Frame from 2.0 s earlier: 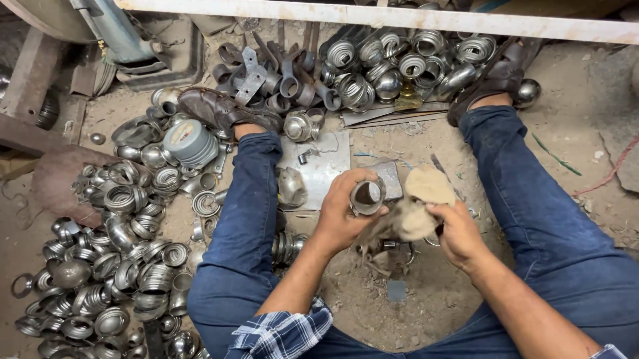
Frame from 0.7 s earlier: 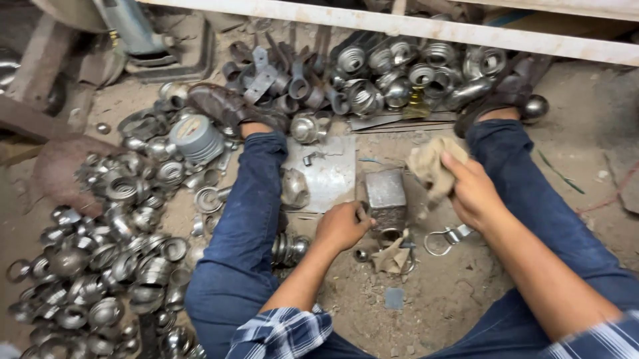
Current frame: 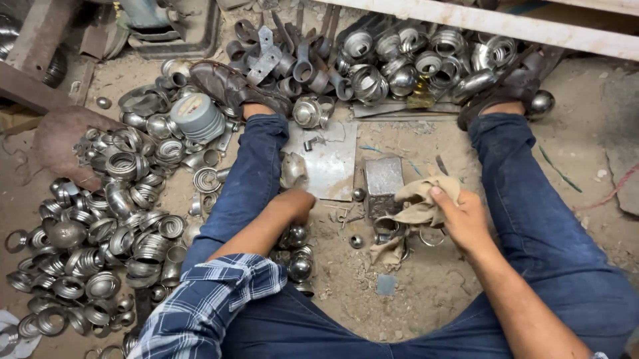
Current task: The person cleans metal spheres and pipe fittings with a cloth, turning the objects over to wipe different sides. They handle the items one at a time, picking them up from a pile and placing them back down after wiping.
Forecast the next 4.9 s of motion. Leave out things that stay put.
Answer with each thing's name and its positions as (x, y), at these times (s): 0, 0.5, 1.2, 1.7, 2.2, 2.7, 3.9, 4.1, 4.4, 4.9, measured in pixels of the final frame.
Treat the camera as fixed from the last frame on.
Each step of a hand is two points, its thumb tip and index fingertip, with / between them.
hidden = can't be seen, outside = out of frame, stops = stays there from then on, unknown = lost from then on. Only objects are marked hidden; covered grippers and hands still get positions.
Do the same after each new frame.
beige wiping cloth: (423, 202) (422, 204) (413, 201) (417, 203) (427, 195) (416, 199) (429, 197) (416, 204) (398, 208) (423, 199)
steel ball finial with neck: (295, 236) (326, 222) (377, 199) (389, 206) (371, 185) (384, 199) (406, 221) (400, 223) (389, 222) (409, 218)
left hand: (305, 217)/(309, 203) (310, 225)/(311, 220) (371, 192)/(375, 180) (395, 212)/(387, 187) (364, 189)/(362, 172) (362, 182)/(381, 177) (386, 196)/(393, 202) (383, 193)/(393, 201) (375, 193)/(380, 193) (396, 196)/(402, 199)
right hand: (436, 189)/(425, 190) (438, 188)/(425, 185) (434, 195)/(412, 198) (416, 201)/(414, 190) (450, 187)/(442, 185) (450, 192)/(426, 180) (446, 197)/(429, 182) (440, 205)/(420, 187) (402, 229)/(394, 216) (411, 228)/(417, 204)

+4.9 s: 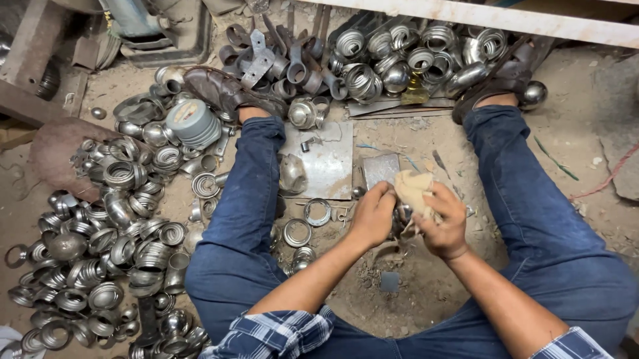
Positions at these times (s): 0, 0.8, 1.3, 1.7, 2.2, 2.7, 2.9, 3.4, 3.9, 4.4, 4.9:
beige wiping cloth: (414, 194) (400, 204) (419, 223) (404, 228) (413, 234) (411, 214) (435, 181) (402, 203) (402, 214) (400, 224) (401, 217)
steel ball finial with neck: (401, 213) (388, 213) (405, 218) (398, 202) (412, 211) (390, 188) (370, 174) (372, 193) (366, 187) stops
left hand: (388, 193)/(395, 196) (377, 186)/(382, 185) (390, 194)/(395, 170) (377, 187)/(384, 167) (383, 188)/(396, 175) (405, 212)/(387, 164) (378, 184)/(367, 155) (358, 166)/(385, 189) (350, 169)/(368, 177) (353, 179)/(367, 172) (347, 179)/(365, 166)
right hand: (404, 223)/(408, 199) (389, 225)/(393, 201) (409, 197)/(395, 196) (422, 195)/(399, 190) (414, 197)/(405, 192) (424, 187)/(409, 189) (449, 171)/(438, 167) (392, 216)/(403, 184) (402, 220)/(395, 208) (405, 220)/(395, 209) (407, 219)/(397, 201)

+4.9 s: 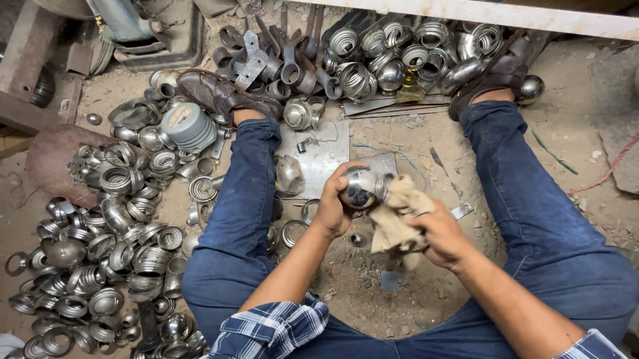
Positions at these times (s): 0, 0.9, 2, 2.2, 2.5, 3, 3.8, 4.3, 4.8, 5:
beige wiping cloth: (399, 217) (406, 224) (383, 233) (418, 191) (409, 182) (411, 224) (402, 214) (415, 222) (392, 235) (395, 243)
steel ball finial with neck: (359, 188) (372, 192) (355, 186) (358, 184) (386, 203) (399, 213) (383, 200) (393, 215) (369, 206) (370, 208)
left hand: (345, 179)/(363, 166) (385, 207)/(380, 176) (366, 196)/(364, 171) (370, 195)/(363, 169) (401, 208)/(389, 184) (405, 235)/(412, 198) (398, 208)/(389, 183) (401, 239)/(406, 202) (371, 192)/(367, 182) (365, 185)/(368, 190)
right hand: (406, 219)/(396, 201) (414, 212)/(395, 203) (403, 222)/(394, 219) (413, 204)/(407, 192) (410, 196)/(406, 183) (416, 194)/(396, 198) (404, 223)/(407, 205) (418, 197)/(393, 201) (395, 210)/(401, 177) (391, 209)/(388, 200)

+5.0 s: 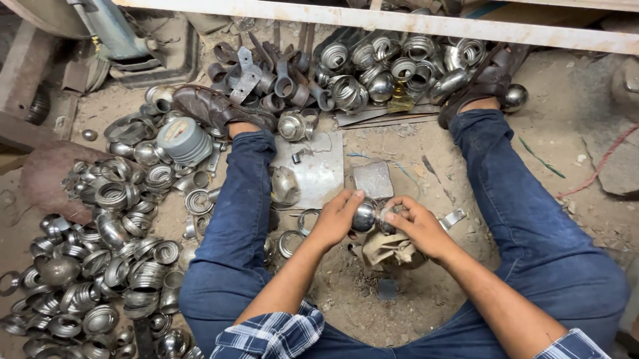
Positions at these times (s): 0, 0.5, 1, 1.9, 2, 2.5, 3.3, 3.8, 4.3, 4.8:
beige wiping cloth: (391, 249) (411, 217) (423, 155) (408, 239) (411, 241) (420, 243) (443, 197) (420, 135) (423, 172) (456, 227)
steel ball finial with neck: (365, 215) (435, 167) (423, 162) (396, 150) (396, 150) (396, 150) (420, 164) hidden hidden hidden
stack of nested steel rings: hidden hidden hidden (359, 155) (359, 155) (359, 155) (350, 142) (332, 157) stops
left hand: (360, 193)/(363, 199) (353, 193)/(357, 194) (364, 211)/(359, 202) (371, 234)/(372, 225) (375, 242)/(374, 230) (330, 175)/(354, 154) (334, 166)/(338, 161) (323, 186)/(328, 171) (321, 178)/(324, 179) (322, 173)/(325, 172)
right hand: (386, 216)/(383, 207) (442, 174)/(420, 180) (443, 115)/(433, 112) (426, 229)/(411, 232) (433, 221)/(415, 231) (437, 222)/(447, 220) (427, 156)/(435, 155) (428, 124)/(427, 120) (421, 159)/(429, 154) (439, 201)/(435, 200)

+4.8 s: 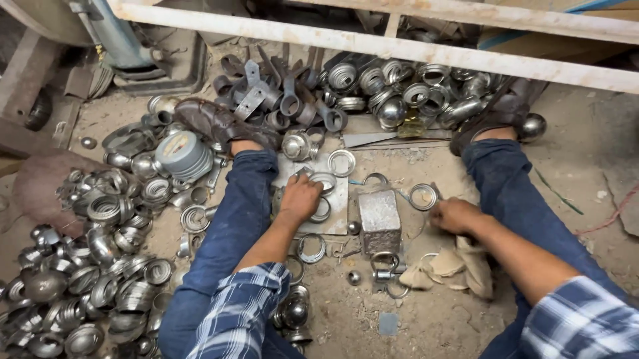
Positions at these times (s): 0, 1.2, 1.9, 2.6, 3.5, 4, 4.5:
beige wiping cloth: (451, 267) (421, 253) stops
stack of nested steel rings: (321, 183) (321, 163) (339, 162) (343, 169) (337, 166) (325, 182) (330, 225)
ridged steel ring: (423, 196) (415, 179) (417, 183) (414, 184) (410, 181) (383, 175) (383, 176)
left hand: (314, 195)/(317, 193) (322, 167)/(325, 161) (334, 168)/(336, 155) (339, 177)/(341, 170) (335, 178)/(338, 172) (332, 188)/(331, 190) (323, 226)/(333, 224)
right hand: (436, 231)/(432, 229) (421, 187)/(422, 183) (422, 191)/(422, 189) (420, 193)/(421, 191) (416, 194)/(417, 189) (394, 187)/(390, 180) (396, 194)/(386, 189)

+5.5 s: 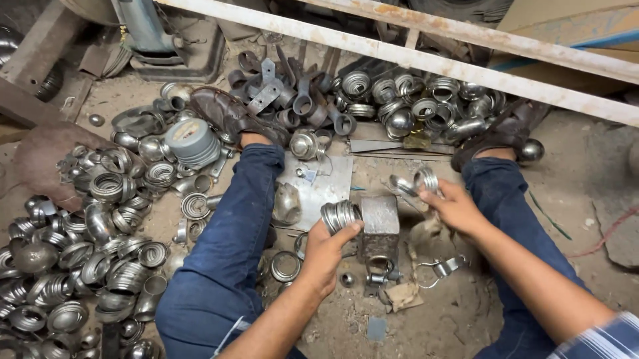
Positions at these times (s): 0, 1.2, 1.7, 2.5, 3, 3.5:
beige wiping cloth: (424, 244) (405, 295) (393, 305) (403, 291) (408, 288) (401, 280)
stack of nested steel rings: (341, 217) (360, 229) (370, 241) (387, 164) hidden hidden
ridged steel ring: (426, 182) (404, 245) hidden hidden hidden hidden
left hand: (355, 225)/(358, 220) (364, 236)/(366, 219) (383, 258)/(375, 227) (389, 156)/(392, 154) (410, 215)/(407, 204) (381, 275)/(381, 269)
right hand: (423, 195)/(421, 194) (423, 252)/(414, 238) (397, 258)/(409, 219) (417, 236)/(425, 201) (423, 231)/(417, 212) (401, 305)/(401, 294)

